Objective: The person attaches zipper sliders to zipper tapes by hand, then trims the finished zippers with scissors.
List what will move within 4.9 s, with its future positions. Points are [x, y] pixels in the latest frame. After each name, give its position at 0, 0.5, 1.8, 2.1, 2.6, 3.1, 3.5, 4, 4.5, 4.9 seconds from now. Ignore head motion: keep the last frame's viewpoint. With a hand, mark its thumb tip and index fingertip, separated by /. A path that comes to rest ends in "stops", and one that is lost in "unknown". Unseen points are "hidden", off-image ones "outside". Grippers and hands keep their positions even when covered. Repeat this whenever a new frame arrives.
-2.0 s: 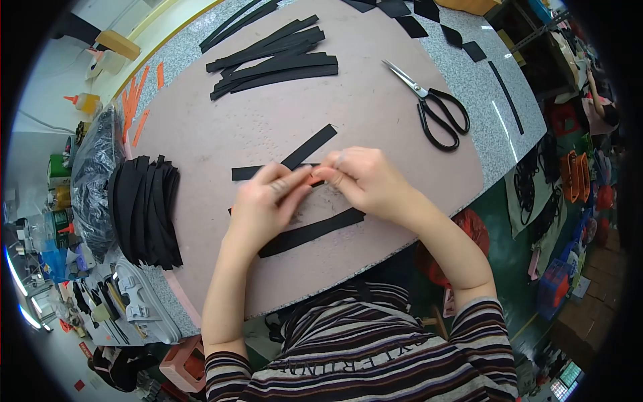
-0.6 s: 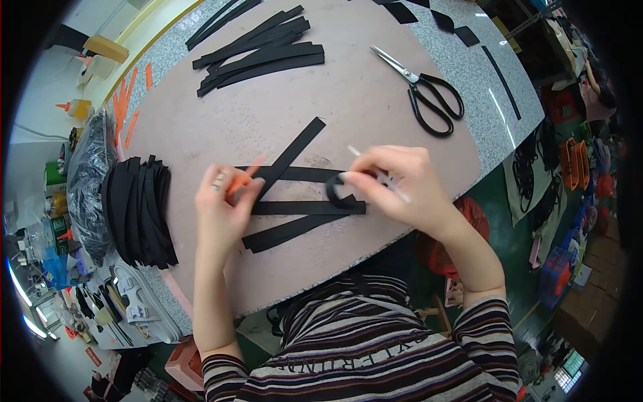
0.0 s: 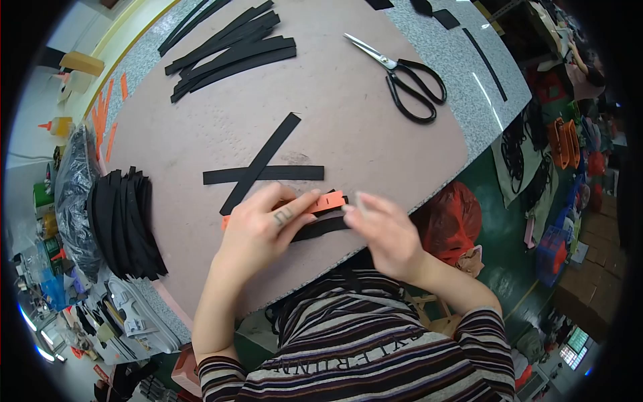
orange marking template: [286, 209] [283, 207] [284, 214] [286, 213] [279, 217] [284, 199] [277, 193] [271, 180] [223, 220] [250, 253]
white marking pen: [360, 206] [360, 206] [397, 185] [370, 202] [347, 188] [337, 144] [344, 173] [321, 176] [272, 204] [211, 81]
black fabric strip: [260, 162] [260, 162] [286, 215] [289, 215] [281, 219] [295, 216] [295, 216] [295, 216] hidden hidden
black fabric strip: [264, 174] [264, 174] [264, 174] [264, 174] [264, 174] [292, 184] [281, 191] [286, 192] [255, 233] [289, 228]
black fabric strip: [291, 213] [290, 210] [309, 227] [309, 227] [309, 227] [309, 227] [309, 227] [309, 227] hidden hidden
bunch of black fabric strips: [233, 62] [233, 62] [233, 62] [233, 62] [233, 62] [233, 62] [233, 62] [233, 62] [233, 62] [231, 85]
left hand: [308, 217]/[315, 190] [317, 216]/[324, 196] [305, 219]/[313, 195] [310, 218]/[314, 196] [310, 219]/[312, 199] [287, 207]/[289, 182] [296, 193]/[301, 173] [277, 184]/[276, 164] [222, 224]/[219, 207] [253, 259]/[249, 241]
right hand: [366, 231]/[351, 213] [337, 208]/[345, 203] [372, 176]/[361, 162] [345, 203]/[350, 201] [326, 207]/[328, 199] [348, 169]/[336, 156] [324, 173]/[325, 171] [305, 189]/[303, 181] [294, 223]/[275, 209] [221, 104]/[207, 92]

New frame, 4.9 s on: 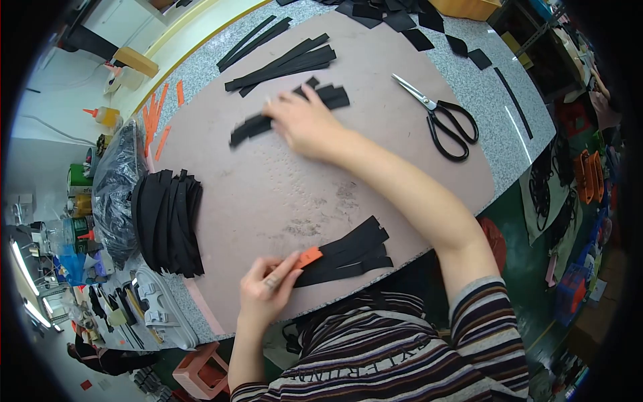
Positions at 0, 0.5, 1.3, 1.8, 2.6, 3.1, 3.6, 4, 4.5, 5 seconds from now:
orange marking template: [293, 264] [326, 183] [318, 199] [266, 178] [242, 183] [296, 224] [274, 170] [344, 205] [337, 203] [285, 179]
white marking pen: [271, 105] [398, 135] [373, 175] [327, 170] [328, 241] [344, 190] [373, 161] [429, 178] [386, 189] [359, 176]
bunch of black fabric strips: [288, 111] [318, 193] [326, 198] [330, 181] stops
black fabric strip: hidden hidden hidden hidden [308, 222] [333, 213] [333, 209] [343, 205] [336, 207] [328, 206]
left hand: [295, 270]/[294, 253] [335, 187]/[331, 167] [338, 195]/[340, 178] [272, 181]/[266, 164] [247, 188]/[237, 171] [298, 230]/[295, 214] [290, 183]/[275, 160] [362, 206]/[366, 189] [363, 205]/[367, 191] [284, 186]/[281, 166]
right hand: [279, 127]/[267, 114] [385, 135]/[372, 123] [356, 177]/[362, 179] [333, 195]/[336, 190] [353, 258]/[343, 249] [367, 205]/[354, 197] [375, 186]/[368, 171] [414, 177]/[408, 179] [371, 193]/[375, 193] [371, 201]/[368, 194]

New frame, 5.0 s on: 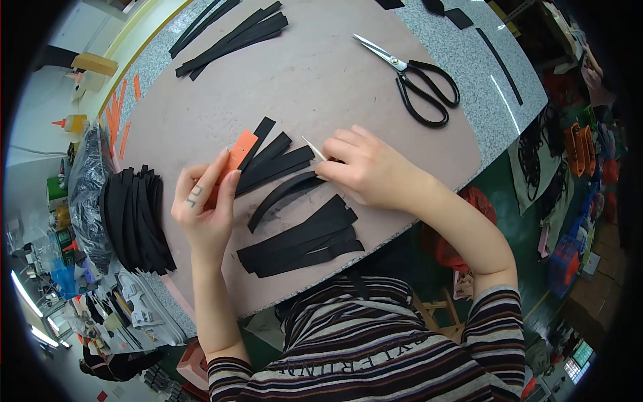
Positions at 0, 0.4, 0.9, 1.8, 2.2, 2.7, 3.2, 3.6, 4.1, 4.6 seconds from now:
orange marking template: [231, 164] [234, 164] [311, 187] [274, 168] [202, 168] [242, 158] [240, 161] [194, 153] [207, 169] [260, 172]
white marking pen: [316, 151] [329, 162] [376, 145] [331, 199] [290, 236] [260, 111] [255, 105] [256, 149] [289, 218] [311, 137]
black fabric strip: [286, 187] [287, 191] [311, 189] [293, 202] [280, 243] [287, 232] [287, 232] [287, 232] hidden hidden
black fabric strip: [253, 143] [253, 143] [253, 143] [253, 143] [253, 143] [238, 164] [237, 165] [228, 180] [269, 234] [283, 229]
left hand: [232, 171]/[223, 151] [236, 172]/[226, 151] [318, 193]/[319, 169] [274, 174]/[270, 155] [204, 175]/[196, 158] [255, 146]/[251, 134] [253, 146]/[249, 134] [193, 156]/[195, 147] [209, 176]/[206, 159] [282, 170]/[284, 152]
right hand: [334, 178]/[328, 171] [320, 174]/[326, 169] [370, 179]/[366, 156] [326, 205]/[323, 193] [312, 249]/[287, 240] [245, 120]/[257, 120] [241, 118]/[261, 123] [252, 157]/[249, 149] [313, 240]/[292, 225] [291, 140]/[299, 141]

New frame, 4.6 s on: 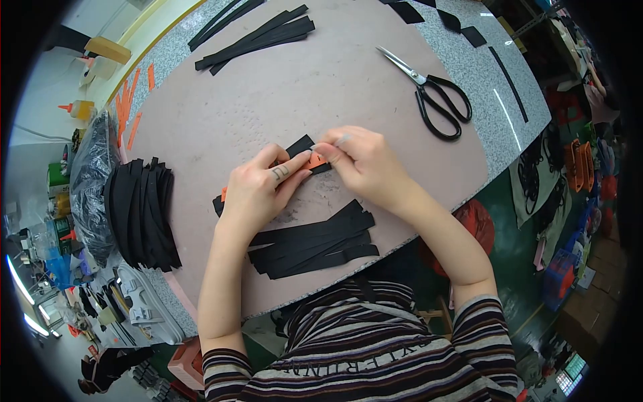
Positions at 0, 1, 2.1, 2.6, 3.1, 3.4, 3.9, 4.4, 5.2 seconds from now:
orange marking template: [281, 173] [214, 161] [252, 156] [203, 160] [274, 179] [270, 179] [208, 157] [212, 170] [270, 182]
white marking pen: [339, 142] [313, 220] [313, 169] [296, 214] [343, 142] [319, 149] [262, 158] [263, 145] [337, 149]
black fabric strip: [283, 174] [284, 232] [289, 232] hidden hidden hidden hidden hidden hidden
black fabric strip: hidden hidden [278, 164] [281, 231] [297, 229] hidden hidden hidden hidden
black fabric strip: hidden hidden hidden [273, 181] [276, 181] [272, 181] [256, 185] [247, 175] [272, 183]
left hand: [303, 172]/[307, 155] [217, 165]/[211, 145] [261, 159]/[256, 141] [211, 166]/[203, 145] [292, 180]/[295, 161] [291, 179]/[293, 164] [213, 161]/[205, 142] [215, 174]/[205, 156] [291, 181]/[294, 165]
right hand: [320, 143]/[326, 145] [331, 233]/[315, 227] [302, 177]/[306, 165] [327, 231]/[312, 225] [320, 150]/[322, 152] [297, 160]/[306, 163] [278, 191]/[273, 182] [271, 173]/[265, 162] [310, 159]/[317, 160]

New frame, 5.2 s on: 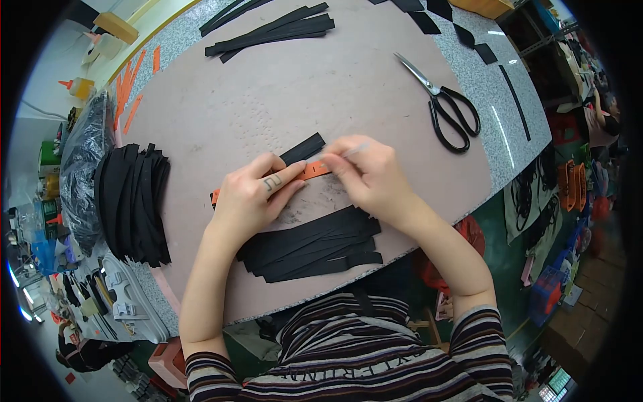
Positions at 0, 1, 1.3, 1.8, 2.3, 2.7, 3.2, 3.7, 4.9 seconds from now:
orange marking template: [276, 180] [189, 160] [205, 153] [287, 153] [289, 153] [287, 145] [216, 123] [294, 150] [215, 112]
white marking pen: [352, 151] [296, 239] [283, 156] [385, 98] [341, 115] [336, 114] [290, 157] [379, 107] [282, 144]
black fabric strip: [278, 181] [281, 237] [290, 230] hidden hidden hidden hidden hidden hidden
black fabric strip: hidden [266, 176] [258, 178] [290, 152] [291, 153] [297, 154] [279, 177] [307, 222] hidden
left hand: [298, 181]/[303, 164] [193, 165]/[185, 146] [205, 160]/[198, 139] [307, 152]/[306, 136] [308, 149]/[311, 133] [300, 143]/[299, 126] [218, 125]/[213, 106] [314, 148]/[316, 131] [221, 113]/[214, 100]
right hand: [324, 158]/[329, 160] [325, 247]/[305, 238] [297, 172]/[280, 164] [364, 91]/[352, 90] [322, 123]/[332, 126] [321, 126]/[329, 130] [314, 186]/[307, 175] [366, 106]/[357, 100] [303, 163]/[291, 152]

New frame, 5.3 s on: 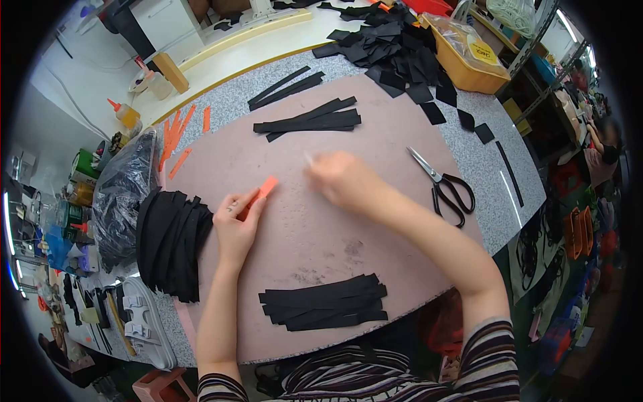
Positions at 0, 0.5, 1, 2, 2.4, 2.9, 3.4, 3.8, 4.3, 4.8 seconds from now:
orange marking template: [256, 198] [251, 197] [230, 193] [303, 221] [298, 222] [258, 193] [301, 220] [297, 225] [296, 222] [258, 196]
white marking pen: [310, 161] [290, 106] [299, 203] [348, 193] [340, 196] [316, 191] [393, 208] [337, 194] [326, 193] [333, 262]
bunch of black fabric strips: [308, 120] [303, 119] [305, 225] [325, 226] stops
black fabric strip: hidden hidden hidden [311, 223] [304, 224] [294, 231] [331, 278] stops
black fabric strip: hidden hidden hidden hidden hidden hidden [305, 218] [298, 224] [303, 220] [313, 267]
left hand: [260, 201]/[256, 189] [255, 201]/[249, 188] [235, 197]/[229, 181] [322, 217]/[324, 202] [322, 216]/[322, 203] [264, 196]/[256, 181] [312, 219]/[310, 206] [311, 221]/[311, 207] [304, 215]/[301, 202] [265, 201]/[260, 186]
right hand: [319, 185]/[310, 173] [300, 136]/[294, 120] [298, 258]/[293, 205] [336, 198]/[337, 198] [327, 202]/[332, 205] [322, 215]/[320, 209] [376, 204]/[370, 196] [327, 198]/[329, 199] [319, 208]/[319, 208] [354, 282]/[345, 272]

